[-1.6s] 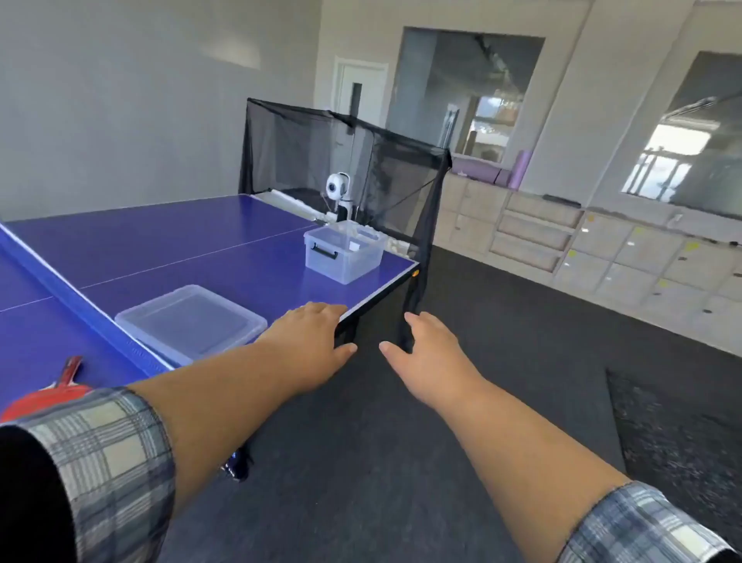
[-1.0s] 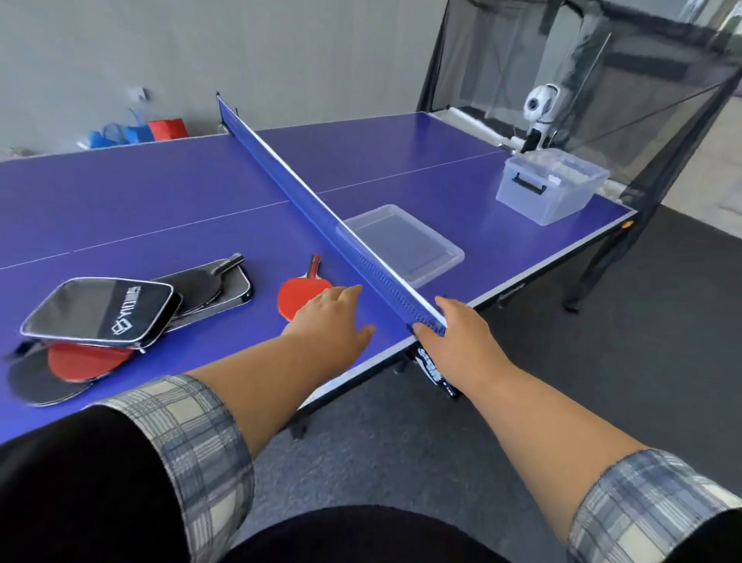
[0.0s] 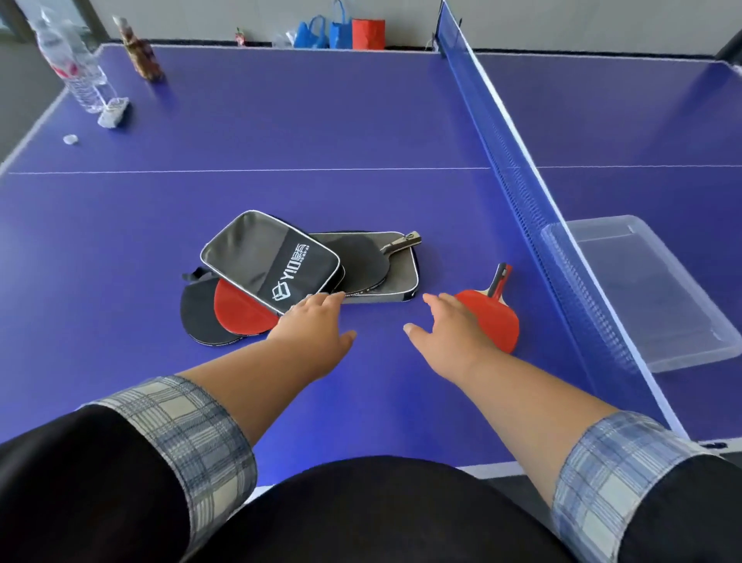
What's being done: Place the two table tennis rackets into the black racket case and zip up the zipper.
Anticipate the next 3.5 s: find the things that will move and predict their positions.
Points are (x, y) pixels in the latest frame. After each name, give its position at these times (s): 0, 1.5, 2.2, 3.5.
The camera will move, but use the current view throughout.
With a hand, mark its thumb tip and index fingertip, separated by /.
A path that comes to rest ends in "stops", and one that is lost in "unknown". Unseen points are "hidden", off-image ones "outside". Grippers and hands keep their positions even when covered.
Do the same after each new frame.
black racket case with white logo: (271, 261) (286, 279) (391, 388) (357, 383)
left hand: (353, 327)/(339, 287) (230, 259)/(220, 249) (387, 345)/(367, 310) (266, 369)/(276, 311)
right hand: (407, 321)/(428, 293) (330, 286)/(368, 277) (432, 425)/(435, 428) (304, 401)/(304, 357)

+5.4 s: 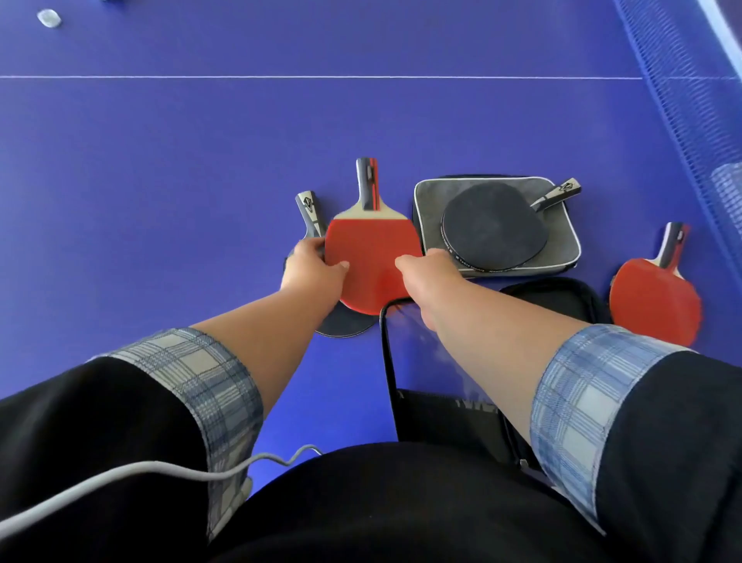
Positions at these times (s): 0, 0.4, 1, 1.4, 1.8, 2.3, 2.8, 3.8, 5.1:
red table tennis racket: (371, 255) (371, 207) (505, 385) (585, 346) (560, 340) (562, 349) (572, 412) stops
black table tennis racket: (319, 273) (319, 273) (319, 273) (319, 273) (319, 273) (319, 273) (319, 273) (329, 270) (589, 359)
left hand: (344, 260)/(332, 241) (324, 190)/(322, 160) (523, 336)/(544, 321) (558, 294)/(522, 283) (519, 329)/(503, 299) (513, 345)/(504, 320) (466, 341)/(451, 296) (292, 281)/(284, 261) (567, 322)/(545, 294)
right hand: (404, 264)/(411, 263) (406, 232)/(400, 242) (585, 411)/(582, 409) (604, 391)/(608, 411) (579, 409)/(582, 407) (575, 429)/(591, 416) (550, 370)/(565, 336) (356, 271)/(378, 253) (624, 355)/(619, 348)

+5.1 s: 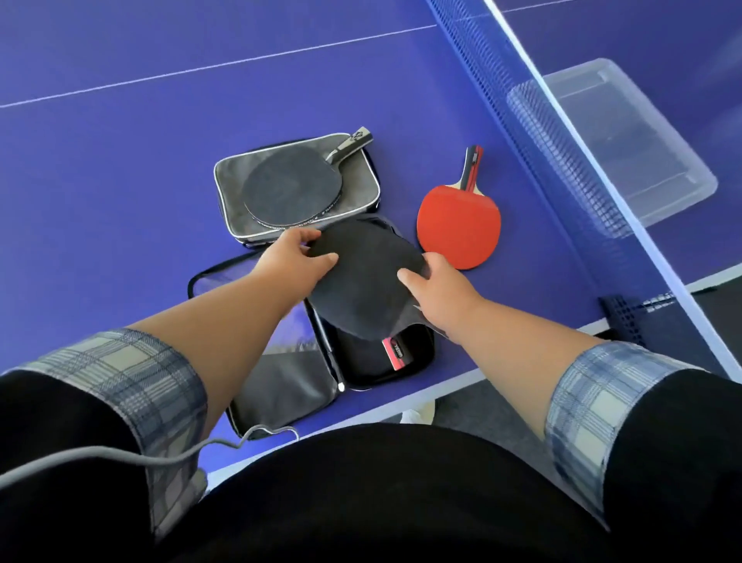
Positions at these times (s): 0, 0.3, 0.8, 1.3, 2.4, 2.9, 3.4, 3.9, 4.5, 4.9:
black racket case with white logo: (325, 331) (325, 331) (325, 331) (325, 331) (326, 316) (340, 299) (374, 293) (376, 297) (364, 324) (340, 303)
left hand: (337, 252)/(322, 233) (323, 276)/(298, 247) (331, 272)/(321, 240) (327, 287)/(335, 251) (210, 384)/(196, 374) (286, 321)/(287, 329) (387, 325)/(400, 305) (389, 347)/(409, 323) (388, 409)/(400, 338) (396, 359)/(406, 297)
right hand: (399, 270)/(406, 266) (396, 281)/(392, 283) (414, 287)/(407, 273) (389, 302)/(419, 263) (278, 433)/(281, 358) (269, 353)/(280, 290) (435, 321)/(416, 288) (421, 303)/(428, 296) (397, 293)/(389, 285) (419, 270)/(417, 252)

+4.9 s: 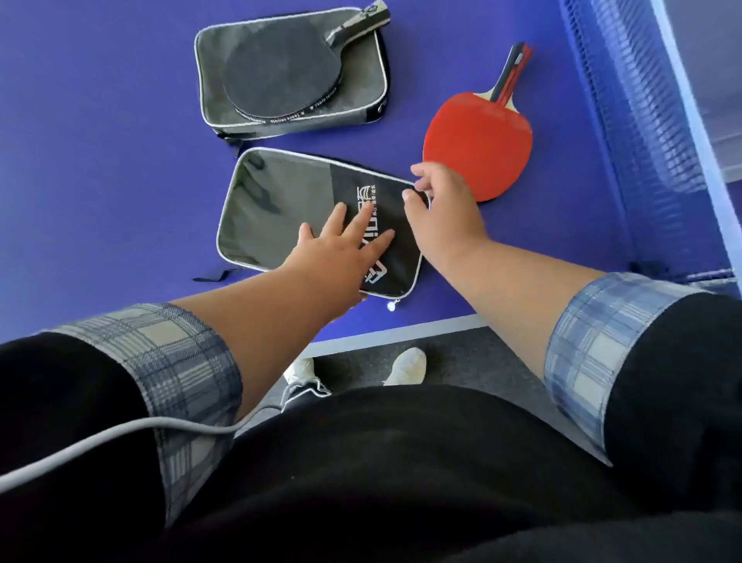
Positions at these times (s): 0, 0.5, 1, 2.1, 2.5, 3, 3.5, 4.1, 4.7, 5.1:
black racket case with white logo: (321, 223) (327, 201) (324, 198) (328, 232) (327, 231) (310, 232) (305, 230) (303, 229) (300, 228) (286, 223)
left hand: (368, 292)/(390, 224) (399, 264)/(385, 191) (378, 208)/(378, 156) (398, 159)/(393, 155) (396, 149)/(385, 171) (394, 166)/(391, 165) (373, 155)/(378, 172) (274, 153)/(286, 159) (188, 180)/(209, 175) (190, 234)/(195, 236)
right hand: (409, 193)/(412, 172) (400, 266)/(420, 256) (445, 251)/(444, 258) (404, 149)/(402, 139) (399, 180)/(409, 145) (363, 192)/(418, 144) (353, 185)/(404, 147) (293, 199)/(322, 153) (283, 206)/(300, 162) (255, 218)/(275, 173)

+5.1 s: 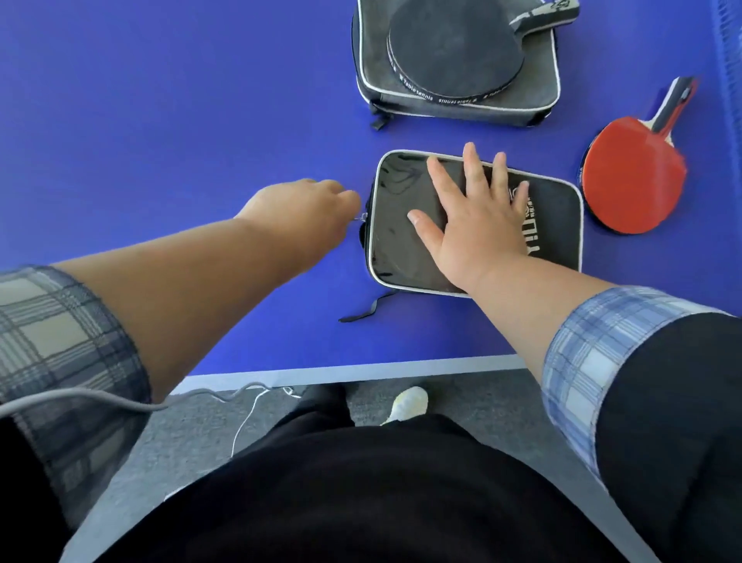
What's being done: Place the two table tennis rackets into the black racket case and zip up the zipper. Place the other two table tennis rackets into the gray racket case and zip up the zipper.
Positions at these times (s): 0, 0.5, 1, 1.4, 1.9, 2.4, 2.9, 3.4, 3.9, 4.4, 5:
black racket case with white logo: (473, 226) (474, 224) (476, 222) (478, 221) (473, 235) (537, 223) (689, 230) (694, 224) (711, 222) stops
left hand: (328, 213)/(333, 217) (346, 273)/(338, 279) (355, 292)/(348, 295) (384, 299)/(383, 295) (383, 208)/(370, 206) (483, 194)/(490, 180) (722, 155)/(738, 114) (703, 212)/(728, 188) (598, 176)/(611, 128) (396, 79)/(378, 46) (428, 50)/(394, 56)
right hand: (415, 210)/(436, 161) (415, 208)/(435, 158) (417, 207)/(436, 156) (416, 204)/(435, 157) (545, 241)/(599, 223) (659, 240)/(630, 269) (718, 285)/(685, 305) (722, 284)/outside (657, 180)/(663, 161) (547, 87)/(561, 83) outside/(555, 4)

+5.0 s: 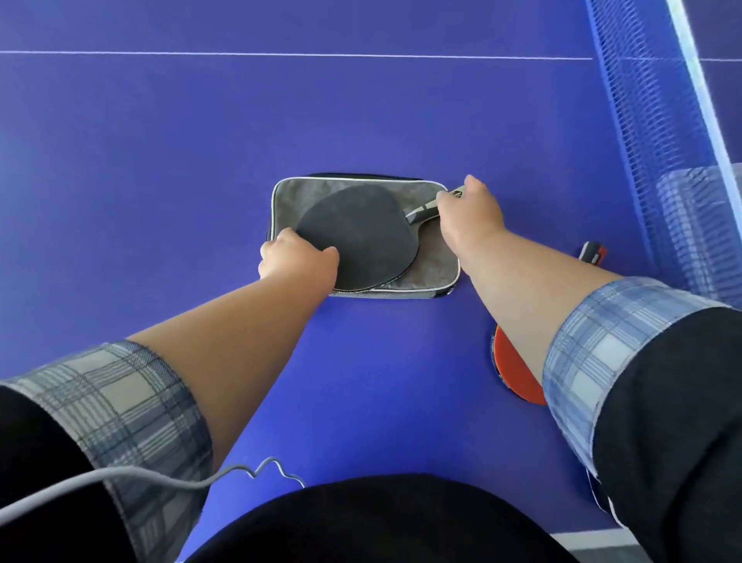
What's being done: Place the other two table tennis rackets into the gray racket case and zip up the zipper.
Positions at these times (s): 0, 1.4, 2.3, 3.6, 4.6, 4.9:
black table tennis racket: (362, 236) (141, 342) (129, 346) stops
gray racket case: (365, 236) (365, 236) (352, 260) (329, 415) (421, 432) (410, 421)
left hand: (326, 250)/(302, 249) (86, 328)/(78, 284) (268, 328)/(254, 289) (262, 494)/(257, 472) (409, 550)/(419, 470) (423, 444)/(429, 393)
right hand: (447, 196)/(448, 194) (278, 347)/(297, 346) (443, 288)/(433, 270) (340, 469)/(389, 415) (542, 514)/(511, 458) (496, 485)/(490, 437)

